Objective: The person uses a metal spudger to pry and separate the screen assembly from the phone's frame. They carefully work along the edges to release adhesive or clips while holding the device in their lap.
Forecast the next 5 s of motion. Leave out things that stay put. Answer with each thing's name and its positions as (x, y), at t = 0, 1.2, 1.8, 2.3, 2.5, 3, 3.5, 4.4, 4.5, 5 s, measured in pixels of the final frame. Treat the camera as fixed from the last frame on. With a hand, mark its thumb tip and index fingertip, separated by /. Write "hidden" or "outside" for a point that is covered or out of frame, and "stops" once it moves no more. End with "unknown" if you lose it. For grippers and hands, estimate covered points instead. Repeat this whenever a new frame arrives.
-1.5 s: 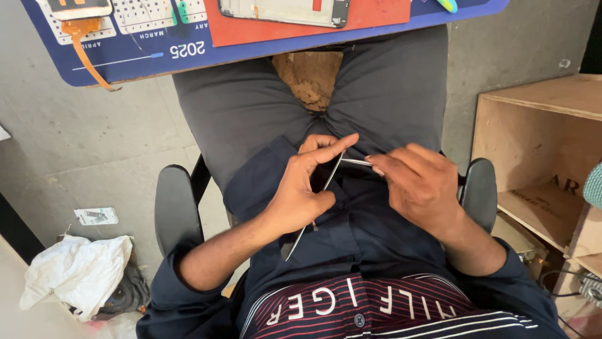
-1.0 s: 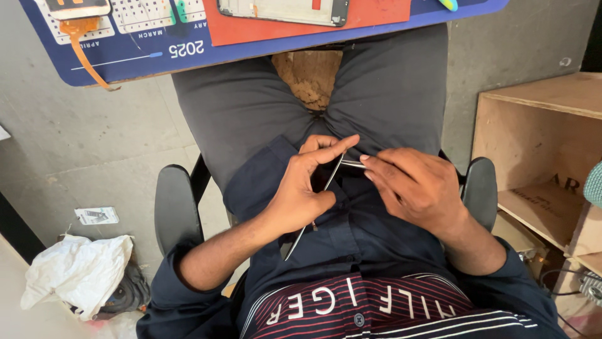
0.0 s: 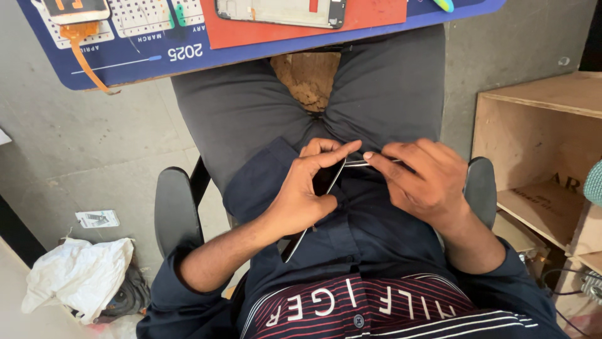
left hand: (327, 199)/(361, 146) (330, 204)/(365, 152) (331, 207)/(368, 166) stops
right hand: (386, 162)/(370, 155) (388, 160)/(370, 157) (383, 158)/(366, 157) (380, 161)/(365, 158) (378, 165)/(364, 159) (374, 167)/(364, 159) (374, 169)/(367, 162) (379, 165)/(370, 163) (378, 166)/(370, 163) (381, 173)/(368, 169)

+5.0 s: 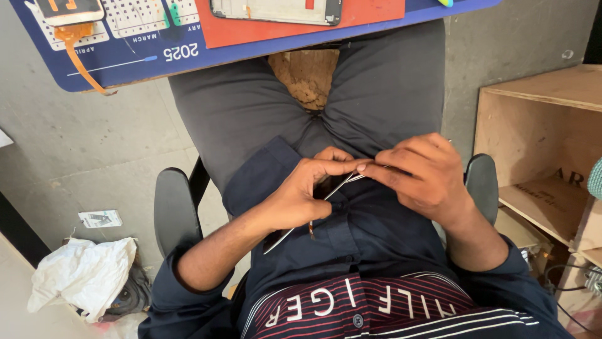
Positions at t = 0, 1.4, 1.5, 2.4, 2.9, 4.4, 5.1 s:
thin metal prying tool: (390, 166) (394, 160) (394, 159) (388, 177) (397, 178) (382, 178) (471, 138)
left hand: (326, 206)/(369, 167) (325, 206)/(368, 166) (326, 205)/(368, 165) (336, 205)/(366, 180) (335, 206)/(372, 175) (337, 205)/(367, 184) (312, 211)/(364, 157)
right hand: (381, 171)/(368, 167) (381, 163)/(371, 158) (375, 170)/(374, 159) (373, 178)/(365, 172) (376, 187)/(374, 172) (368, 177)/(366, 173) (437, 103)/(448, 104)

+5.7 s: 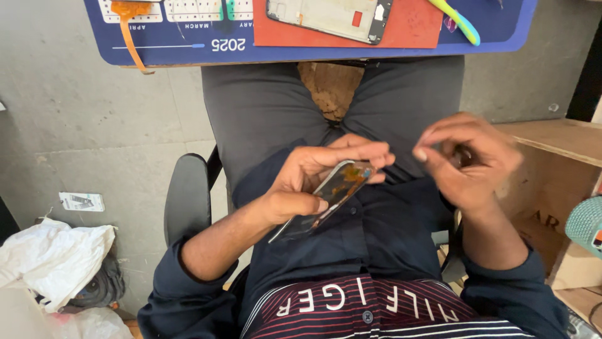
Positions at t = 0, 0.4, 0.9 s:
phone screen assembly: (322, 201) (340, 188) (342, 179)
left hand: (325, 205)/(375, 153) (334, 197)/(362, 140) (347, 172)/(359, 159)
right hand: (419, 145)/(426, 142) (361, 190)/(361, 177) (365, 186)/(366, 172)

